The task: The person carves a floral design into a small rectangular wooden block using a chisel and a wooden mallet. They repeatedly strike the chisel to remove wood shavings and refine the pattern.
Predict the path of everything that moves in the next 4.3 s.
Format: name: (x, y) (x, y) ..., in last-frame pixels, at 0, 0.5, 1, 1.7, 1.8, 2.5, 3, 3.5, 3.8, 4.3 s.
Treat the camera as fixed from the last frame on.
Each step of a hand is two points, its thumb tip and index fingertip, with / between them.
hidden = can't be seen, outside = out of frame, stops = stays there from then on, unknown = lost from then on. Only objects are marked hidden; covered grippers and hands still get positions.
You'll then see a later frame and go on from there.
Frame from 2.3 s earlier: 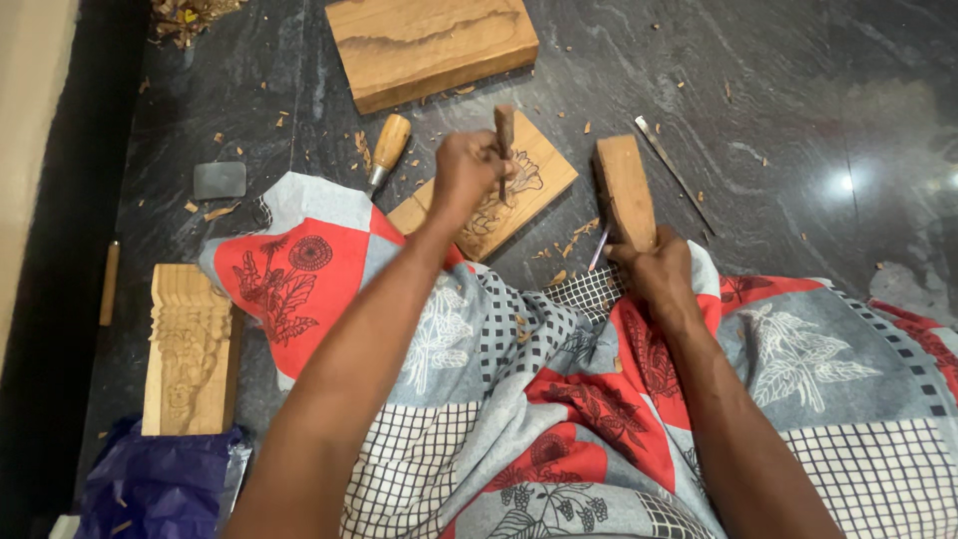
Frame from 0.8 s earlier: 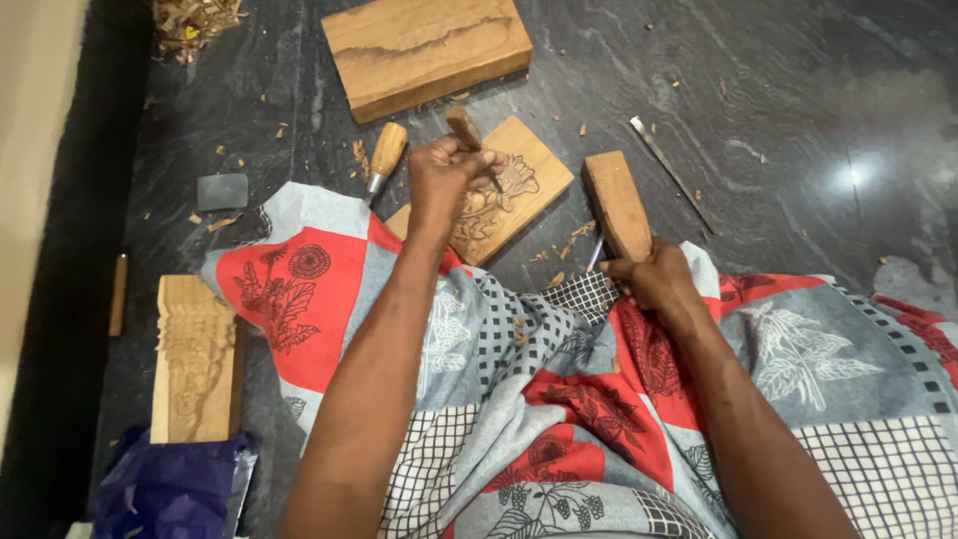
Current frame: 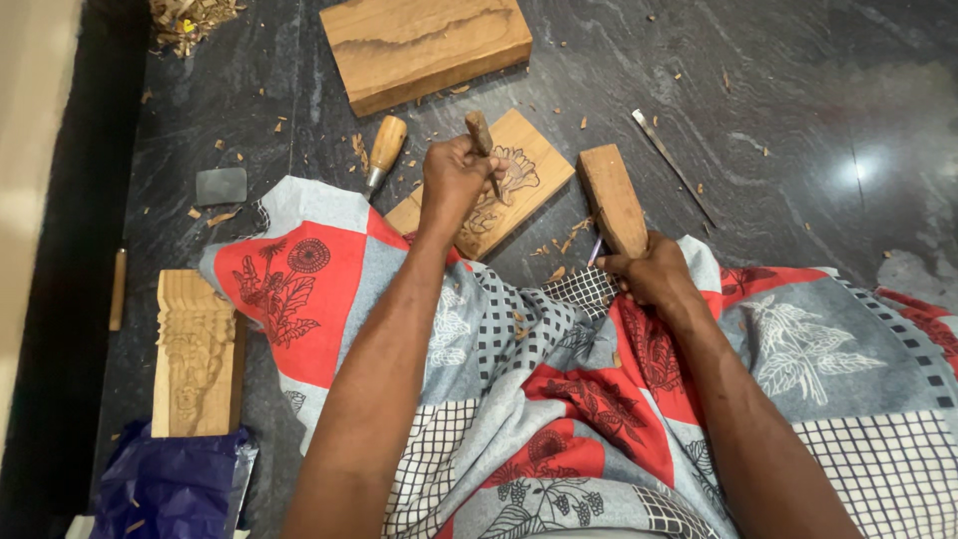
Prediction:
wooden mallet: (617, 210) (622, 186) (468, 52) (651, 122) (670, 168) (668, 98) (638, 103) (638, 195) (625, 196) (623, 197)
small chisel with dark brown handle: (485, 151) (487, 155) (483, 160) (499, 166) (471, 152) (490, 150) (523, 202) (434, 152) (430, 148) (428, 144)
left hand: (492, 159)/(498, 150) (490, 162)/(496, 155) (484, 169)/(491, 163) (520, 182)/(526, 178) (490, 159)/(491, 153) (495, 162)/(498, 153) (518, 208)/(520, 199) (436, 144)/(433, 142) stops
right hand: (601, 263)/(615, 252) (607, 246)/(635, 214) (555, 85)/(556, 58) (660, 202)/(697, 153) (669, 239)/(697, 201) (640, 189)/(685, 142) (642, 187)/(681, 145) (623, 246)/(643, 233) (611, 252)/(652, 231) (608, 252)/(651, 237)

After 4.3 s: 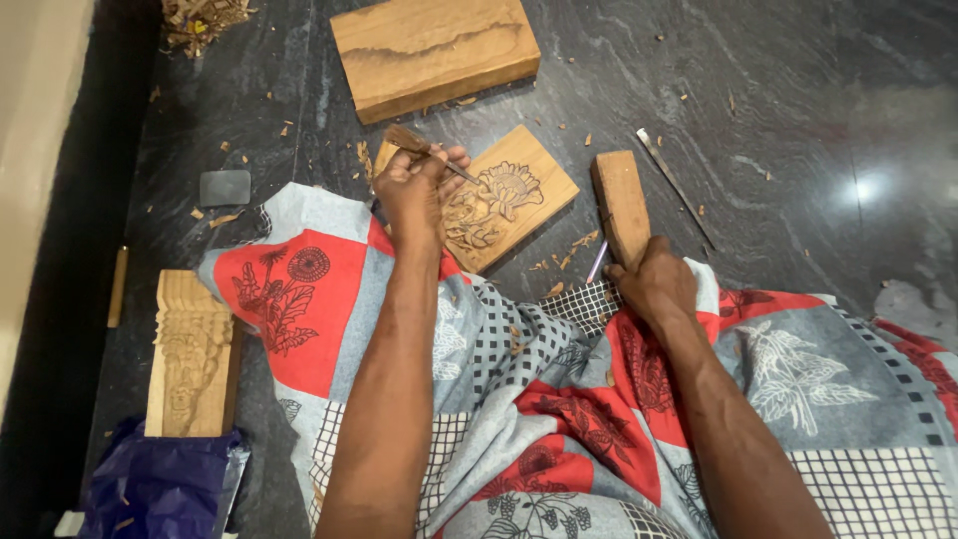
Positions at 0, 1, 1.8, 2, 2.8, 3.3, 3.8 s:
wooden mallet: (624, 214) (626, 223) (649, 226) stops
small chisel with dark brown handle: (433, 154) (339, 156) (635, 217) (674, 190) (756, 144) (770, 147) (775, 150)
small wooden block with carved flower: (491, 204) (491, 204) (491, 204) (499, 202) (542, 127) (534, 144) (468, 152)
left hand: (439, 151)/(438, 148) (341, 143)/(338, 147) (600, 233)/(558, 182) (500, 274)/(439, 184) (507, 133)/(553, 139) (543, 177)/(535, 178) (498, 211)/(452, 108)
right hand: (608, 268)/(652, 256) (610, 274)/(652, 255) (630, 246)/(620, 240) (657, 220)/(646, 218) (728, 176)/(717, 174) (746, 178)/(738, 175) (749, 179)/(741, 174)

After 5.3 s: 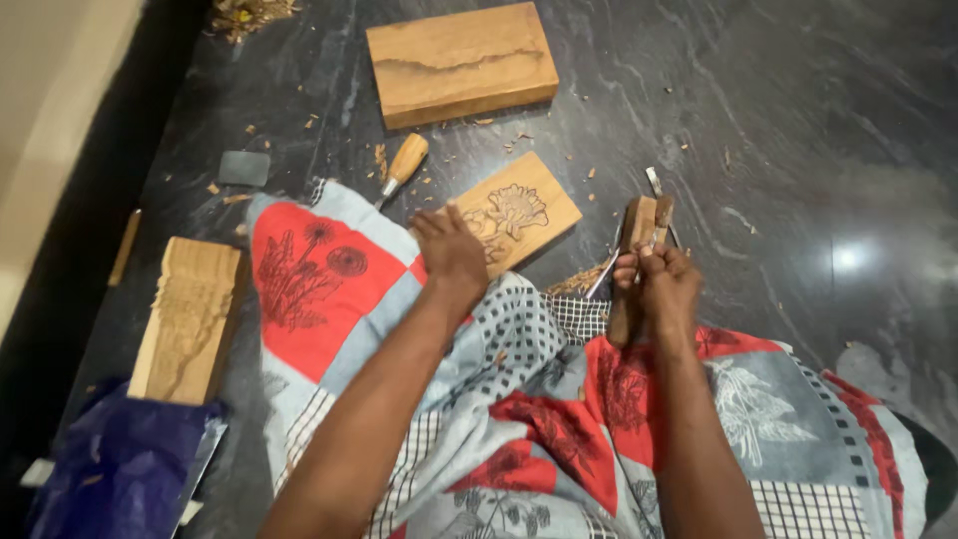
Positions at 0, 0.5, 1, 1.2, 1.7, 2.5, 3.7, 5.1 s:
small chisel with dark brown handle: (657, 237) (648, 247) (648, 250) (647, 252) (650, 260) (647, 267) (743, 271) (710, 260)
small wooden block with carved flower: (494, 222) (494, 235) (494, 235) (494, 235) (501, 241) (493, 248) (490, 236) (490, 236)
large chisel with light wooden handle: (400, 171) (400, 171) (400, 171) (400, 171) (400, 171) (400, 171) (400, 171) (413, 148)
left hand: (473, 249)/(448, 203) (552, 375)/(544, 375) (564, 338)/(556, 337) (546, 256)/(539, 259) (516, 294)/(476, 198) (529, 303)/(452, 220) (646, 337)/(633, 328) (424, 158)/(413, 143)
right hand: (644, 248)/(636, 251) (640, 260)/(629, 261) (638, 261)/(627, 265) (637, 263)/(627, 266) (638, 267)/(627, 271) (641, 278)/(631, 278) (743, 284)/(747, 284) (611, 299)/(665, 280)

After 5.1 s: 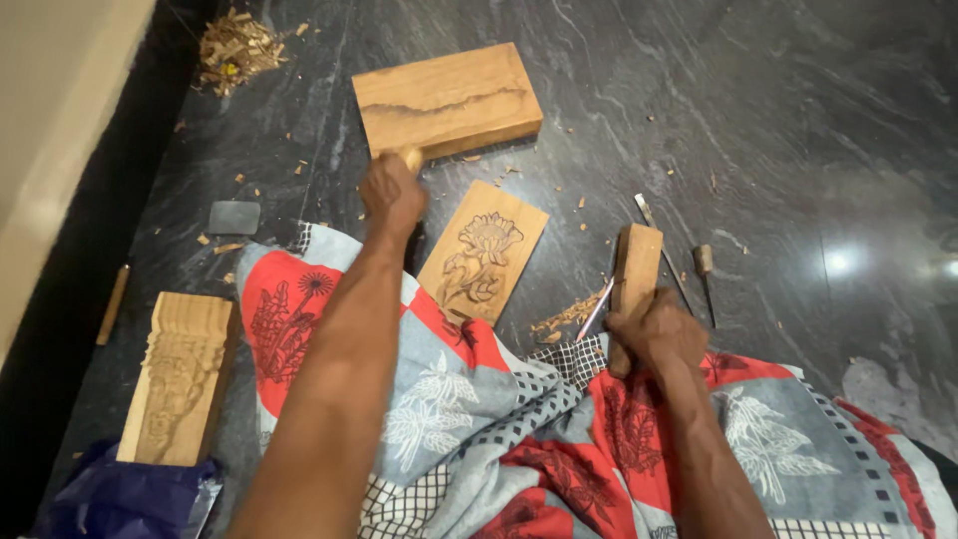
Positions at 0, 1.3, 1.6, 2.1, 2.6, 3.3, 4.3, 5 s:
wooden mallet: (635, 287) (715, 319) (711, 321) (708, 320) (711, 316) (732, 295) (759, 302) (799, 317)
large chisel with light wooden handle: (401, 172) (608, 263) (621, 243) (620, 260) (606, 259) (600, 258) (579, 263) (588, 263)
left hand: (413, 180)/(402, 166) (675, 285)/(649, 257) (661, 253)/(675, 199) (663, 267)/(679, 240) (670, 274)/(651, 247) (651, 268)/(647, 248) (629, 304)/(625, 278) (655, 282)/(628, 270)
right hand: (608, 317)/(661, 295) (687, 343)/(692, 345) (680, 346)/(688, 344) (680, 344)/(688, 342) (682, 342)/(689, 338) (693, 336)/(736, 322) (685, 335)/(733, 334) (706, 348)/(759, 348)

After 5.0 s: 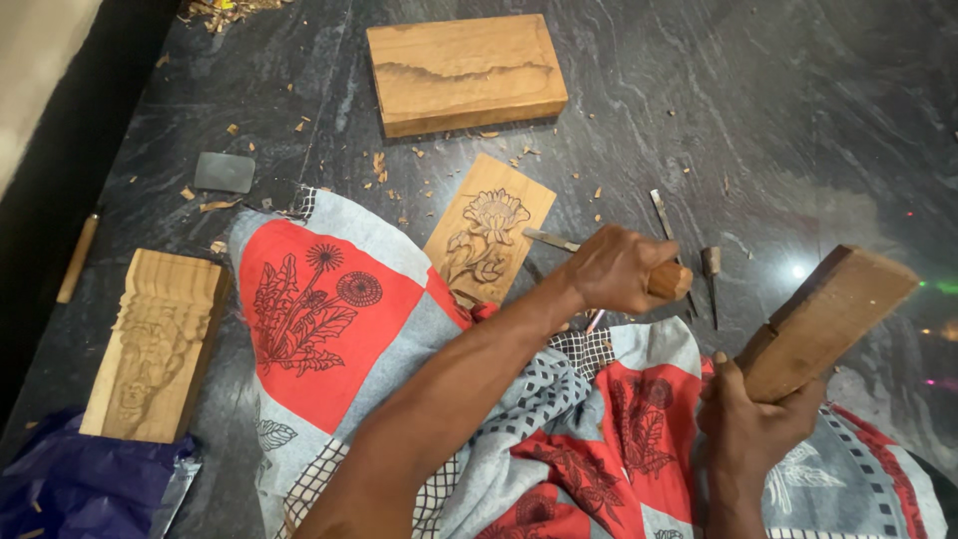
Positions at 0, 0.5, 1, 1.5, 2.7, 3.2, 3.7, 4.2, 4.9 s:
wooden mallet: (816, 332) (738, 324) (690, 322) (639, 316) (700, 321) (824, 352) (882, 415) (645, 291) (798, 308)
large chisel with light wooden handle: (614, 260) (595, 258) (583, 256) (557, 250) (581, 240) (572, 242) (569, 228) (553, 240) (598, 187)
left hand: (677, 286)/(651, 271) (654, 289)/(639, 263) (633, 285)/(617, 265) (605, 292)/(625, 267) (641, 263)/(637, 234) (626, 260)/(628, 225) (627, 241)/(622, 209) (612, 257)/(620, 226) (649, 189)/(656, 160)
right hand: (721, 356)/(773, 360) (678, 353)/(738, 345) (641, 362)/(697, 350) (618, 359)/(656, 351) (646, 358)/(663, 355) (716, 357)/(801, 356) (773, 366)/(799, 366) (625, 343)/(673, 329) (706, 334)/(744, 328)

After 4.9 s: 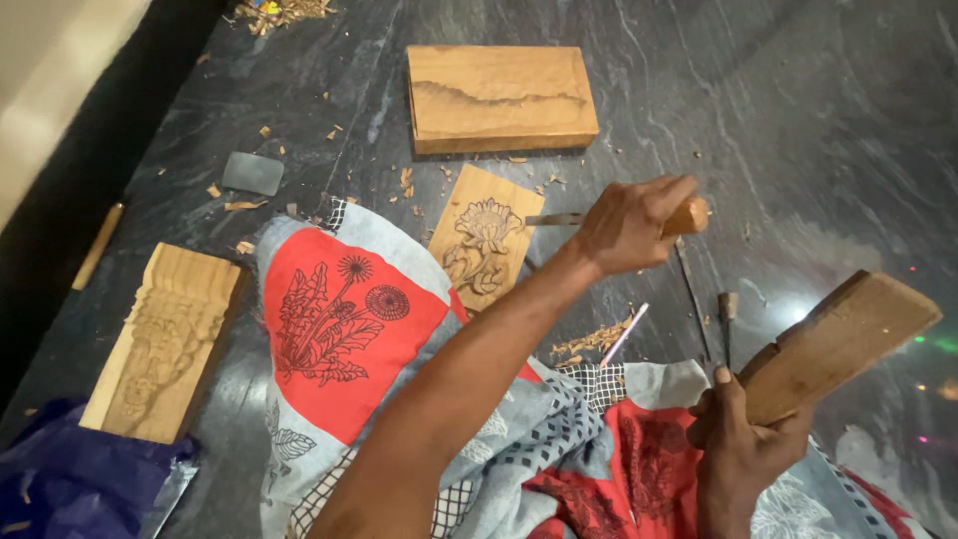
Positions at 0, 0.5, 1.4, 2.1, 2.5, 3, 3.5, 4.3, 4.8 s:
wooden mallet: (820, 356) (799, 342) (785, 182) (713, 339) (701, 341) (697, 337) hidden hidden (705, 132)
large chisel with light wooden handle: (626, 219) (615, 209) (613, 195) (532, 75) (544, 97) (549, 105) (590, 123) (576, 108) (548, 133)
left hand: (676, 225)/(686, 197) (675, 212)/(664, 188) (661, 186)/(664, 168) (586, 32)/outside (600, 22)/(584, 52) (611, 61)/(591, 63) (632, 104)/(636, 84) (616, 92)/(615, 72) (598, 129)/(594, 124)
right hand: (725, 374)/(764, 371) (709, 366)/(753, 362) (740, 236)/(770, 230) (655, 380)/(671, 382) (646, 386)/(660, 384) (644, 381)/(654, 384) (835, 163)/(869, 158) (755, 53)/(761, 56) (692, 200)/(721, 166)

